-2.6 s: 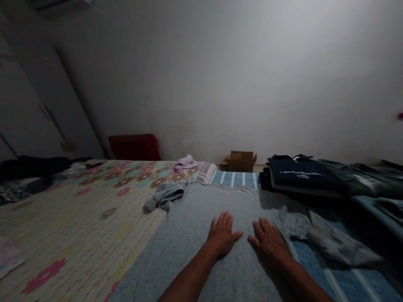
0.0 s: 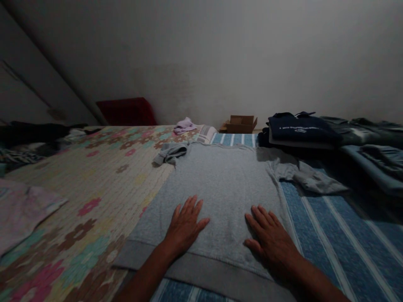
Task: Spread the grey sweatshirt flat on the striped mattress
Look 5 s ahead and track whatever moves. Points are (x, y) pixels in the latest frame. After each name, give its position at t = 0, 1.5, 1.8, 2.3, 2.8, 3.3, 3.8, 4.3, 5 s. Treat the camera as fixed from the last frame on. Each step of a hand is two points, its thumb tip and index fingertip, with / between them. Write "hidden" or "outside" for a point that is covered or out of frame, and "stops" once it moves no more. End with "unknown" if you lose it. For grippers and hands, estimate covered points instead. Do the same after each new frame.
grey sweatshirt: (219, 193) (214, 190) (215, 189) (214, 181) (215, 180) (214, 180) (215, 180) (216, 182) (214, 189)
left hand: (206, 221)/(201, 204) (244, 216)/(241, 197) (237, 212)/(239, 199) (237, 210)/(239, 197) (239, 212)/(239, 196) (241, 219)/(239, 197) (240, 220)/(239, 197) (242, 227)/(239, 202) (249, 223)/(245, 198)
right hand: (246, 243)/(244, 219) (253, 248)/(257, 220) (258, 244)/(265, 220) (246, 234)/(252, 209) (247, 226)/(256, 205) (242, 226)/(251, 202) (248, 226)/(256, 203) (246, 227)/(255, 204) (252, 223)/(261, 203)

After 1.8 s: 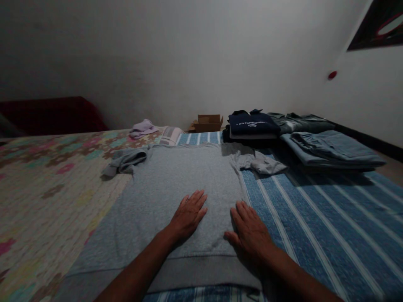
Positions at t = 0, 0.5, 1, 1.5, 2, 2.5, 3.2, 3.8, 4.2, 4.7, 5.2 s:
grey sweatshirt: (179, 193) (178, 185) (178, 184) (178, 185) (178, 184) (179, 186) (179, 193) (182, 193) (182, 194) stops
left hand: (205, 210)/(206, 198) (204, 208)/(206, 195) (206, 210)/(206, 195) (209, 216)/(207, 196) (208, 217)/(206, 196) (210, 224)/(207, 200) (215, 217)/(211, 195) (220, 203)/(217, 188) (223, 195)/(221, 184) (226, 180)/(218, 171) (228, 190)/(221, 179)
right hand: (224, 234)/(229, 210) (212, 228)/(218, 203) (212, 221)/(221, 199) (208, 222)/(216, 198) (212, 221)/(221, 197) (211, 222)/(220, 198) (218, 216)/(226, 196) unknown

